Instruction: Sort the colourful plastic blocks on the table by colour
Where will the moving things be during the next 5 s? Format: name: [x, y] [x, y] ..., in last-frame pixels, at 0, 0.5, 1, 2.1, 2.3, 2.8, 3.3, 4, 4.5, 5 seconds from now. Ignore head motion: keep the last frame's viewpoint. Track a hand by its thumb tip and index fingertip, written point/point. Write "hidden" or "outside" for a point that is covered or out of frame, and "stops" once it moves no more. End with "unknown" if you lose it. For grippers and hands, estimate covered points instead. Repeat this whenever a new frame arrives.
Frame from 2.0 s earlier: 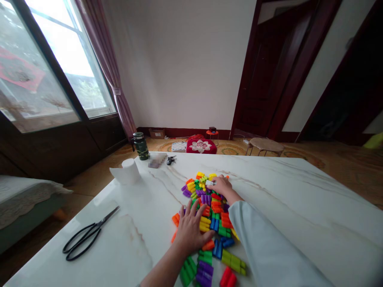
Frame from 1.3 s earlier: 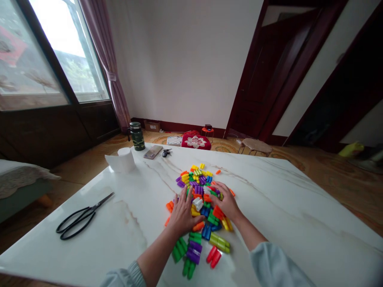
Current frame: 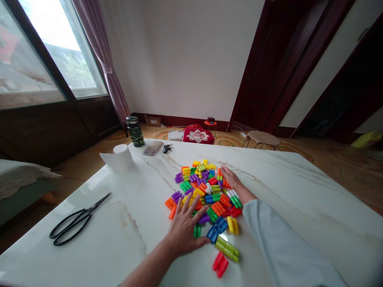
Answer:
pile of colourful plastic blocks: [203, 198] [200, 194] [201, 195] [198, 190] stops
green plastic block: hidden hidden hidden hidden hidden hidden hidden [211, 197] [211, 197] [217, 203]
red plastic block: [220, 265] [220, 265] [221, 246] [217, 257] stops
lime green plastic block: [222, 245] [228, 240] [218, 229] [211, 240] stops
lime green plastic block: [233, 254] [238, 240] hidden [221, 246] stops
white plastic block: [232, 194] hidden hidden [220, 192] [206, 214] [203, 213] [195, 203] hidden hidden hidden
left hand: [210, 242]/[208, 206] [212, 242]/[202, 207] [208, 231]/[200, 203] [204, 218]/[198, 195] [205, 223]/[206, 205] [202, 217]/[202, 215] [192, 207]/[193, 195] [196, 216]/[197, 197] stops
right hand: [221, 167]/[221, 167] [220, 198]/[227, 186] [209, 241]/[222, 213] [220, 195]/[222, 185] [207, 216]/[204, 212] [207, 216]/[203, 210] [214, 209]/[216, 202] [221, 207]/[220, 198] [211, 219]/[201, 204] [221, 206]/[221, 198]

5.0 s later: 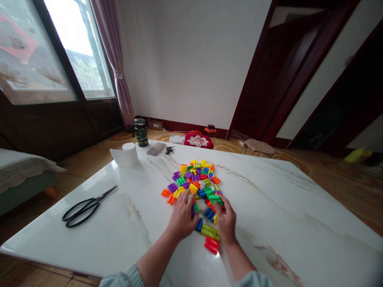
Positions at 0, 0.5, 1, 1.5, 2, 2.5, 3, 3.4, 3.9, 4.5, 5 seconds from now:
green plastic block: [214, 199] [225, 174] stops
green plastic block: hidden [210, 192] [215, 191] [221, 190] [226, 188] [232, 180] [231, 176] [229, 176] [227, 178] [230, 175] [228, 174]
right hand: [217, 201]/[217, 195] [227, 176]/[225, 173] [204, 196]/[202, 195] [202, 208]/[196, 197] [228, 190]/[228, 188] [234, 181]/[233, 179] [234, 178]/[232, 175] [232, 178]/[230, 174] [230, 178]/[226, 173] [234, 177]/[231, 173] [230, 177]/[226, 168]

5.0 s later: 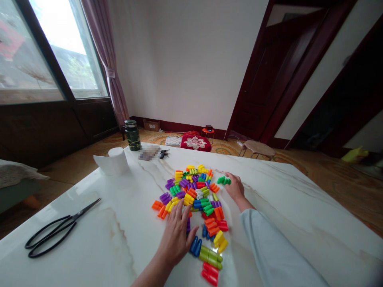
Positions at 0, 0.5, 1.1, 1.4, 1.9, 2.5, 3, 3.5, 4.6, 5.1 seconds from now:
lime green plastic block: [205, 254] [205, 254] [205, 254] [205, 254] [205, 254] [205, 254] [205, 254] [212, 258] [197, 244] [188, 230]
lime green plastic block: [217, 261] [217, 261] [217, 261] [217, 261] [217, 261] [217, 261] [217, 261] [219, 263] [208, 246] [216, 233]
left hand: [194, 225]/[191, 206] [194, 225]/[191, 205] [193, 226]/[191, 206] [193, 225]/[190, 206] [194, 225]/[191, 206] [194, 225]/[191, 206] [195, 225]/[190, 206] [201, 268]/[218, 253] [198, 251]/[202, 247] [186, 238]/[192, 227]
right hand: [229, 184]/[225, 174] [223, 183]/[221, 180] [232, 188]/[230, 181] [232, 186]/[229, 183] [231, 185]/[228, 182] [234, 193]/[236, 187] [234, 220]/[235, 212] [232, 220]/[231, 213] [206, 251]/[204, 244] [217, 240]/[217, 233]

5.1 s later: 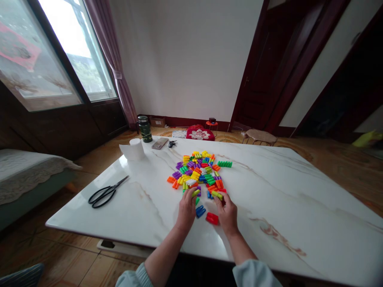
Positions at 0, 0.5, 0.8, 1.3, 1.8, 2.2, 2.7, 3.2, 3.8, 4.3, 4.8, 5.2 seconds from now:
lime green plastic block: [196, 193] [199, 199] [204, 199] stops
yellow and green block piece: hidden hidden hidden hidden [188, 160] [190, 158] [189, 157] [188, 161] [186, 184] [201, 189] [198, 178] [203, 185]
left hand: [194, 196]/[199, 190] [194, 198]/[194, 183] [194, 199]/[196, 199] [201, 203]/[201, 193] [185, 165]/[189, 156] [191, 160]/[191, 157] [190, 157]/[189, 154] [189, 161]/[190, 159] [190, 182]/[195, 183] [199, 188]/[201, 192] [196, 177]/[196, 181] [200, 184]/[199, 192]
right hand: [217, 198]/[217, 195] [218, 197]/[222, 186] [219, 197]/[220, 191] [222, 197]/[221, 193] [226, 194]/[225, 193] [226, 194]/[224, 194] [225, 194]/[223, 194] [225, 194]/[223, 193] [223, 188]/[221, 186] [207, 185]/[207, 186] [210, 178]/[211, 174] [201, 185]/[200, 186]

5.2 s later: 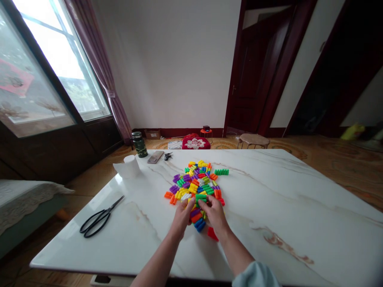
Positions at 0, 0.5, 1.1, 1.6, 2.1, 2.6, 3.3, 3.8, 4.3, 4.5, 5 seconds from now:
orange plastic block: hidden hidden [212, 203] [212, 201] [211, 200] [231, 187] [221, 176] [218, 175] stops
yellow and green block piece: [201, 198] [214, 191] [204, 194] stops
left hand: [197, 198]/[198, 206] [197, 188]/[193, 178] [202, 221]/[195, 198] [201, 216]/[195, 197] stops
right hand: [198, 199]/[198, 199] [215, 193]/[216, 190] [221, 199]/[222, 195] [211, 202]/[213, 198] [210, 203]/[211, 195] [234, 186]/[233, 185] [223, 176]/[222, 174] [222, 174]/[222, 172] [221, 187]/[222, 186] [218, 193]/[219, 188] [219, 190]/[221, 190]

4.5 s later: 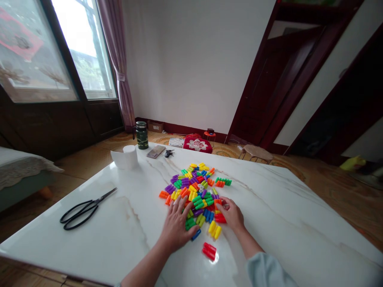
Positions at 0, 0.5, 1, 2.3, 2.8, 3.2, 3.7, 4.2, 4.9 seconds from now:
orange plastic block: [220, 203] [219, 204] [236, 214] [230, 207] [236, 201] [236, 214] [233, 202] [234, 187] [230, 186]
right hand: [218, 204]/[219, 199] [220, 201]/[222, 202] [239, 213]/[238, 210] [229, 207]/[226, 200] [235, 203]/[237, 205] [236, 217]/[237, 216] [234, 205]/[233, 201] [229, 189]/[234, 186] [227, 188]/[230, 184]

